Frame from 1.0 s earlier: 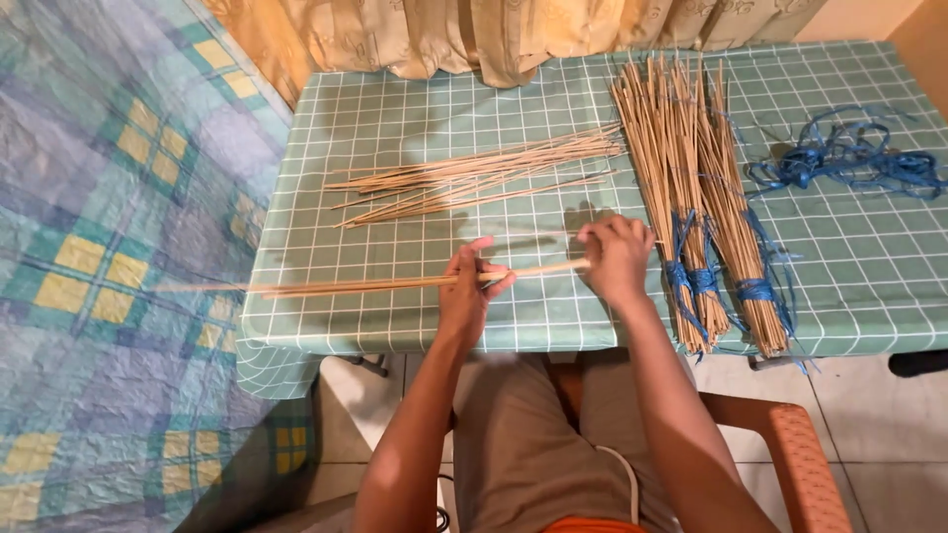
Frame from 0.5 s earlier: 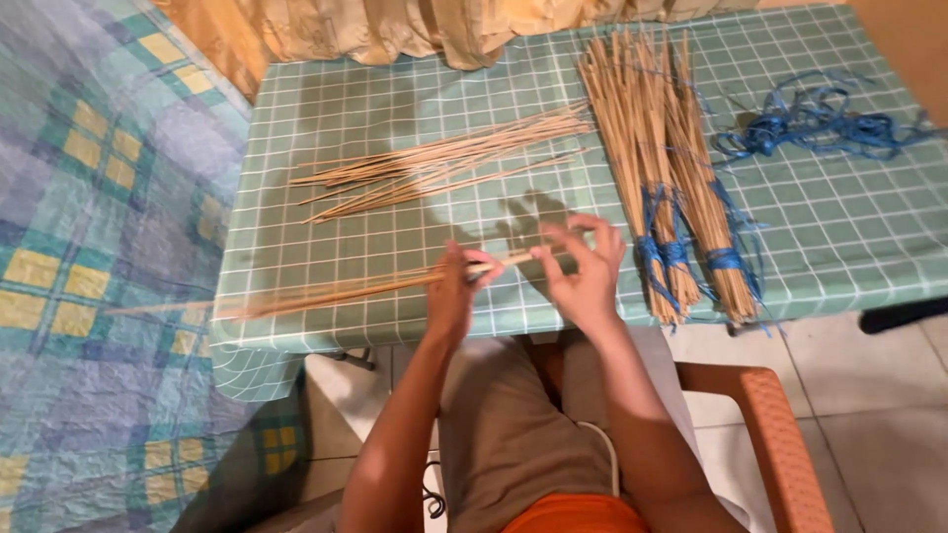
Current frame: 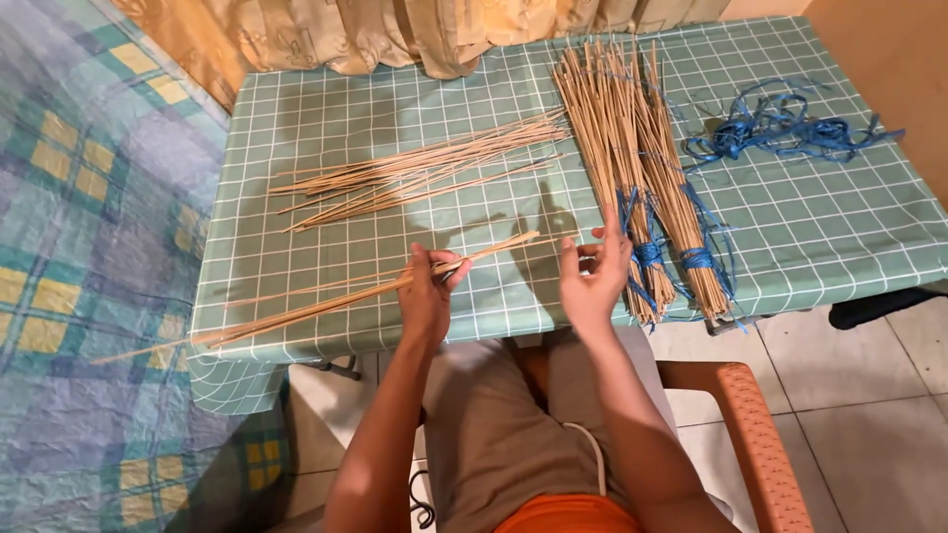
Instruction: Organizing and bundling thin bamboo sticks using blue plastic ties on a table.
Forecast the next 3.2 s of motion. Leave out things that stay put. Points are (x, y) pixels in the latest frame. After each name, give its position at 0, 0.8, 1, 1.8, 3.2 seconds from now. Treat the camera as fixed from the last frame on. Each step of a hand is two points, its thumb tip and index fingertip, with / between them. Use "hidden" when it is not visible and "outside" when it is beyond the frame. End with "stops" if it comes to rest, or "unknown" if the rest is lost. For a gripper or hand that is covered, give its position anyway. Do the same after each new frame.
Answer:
left hand: (411, 245)/(451, 257) (421, 245)/(452, 266) (422, 245)/(454, 266) (423, 247)/(456, 263) (434, 241)/(444, 232)
right hand: (572, 242)/(613, 207) (554, 256)/(572, 218) (549, 258)/(548, 232) (540, 253)/(539, 239) (526, 191)/(518, 195)

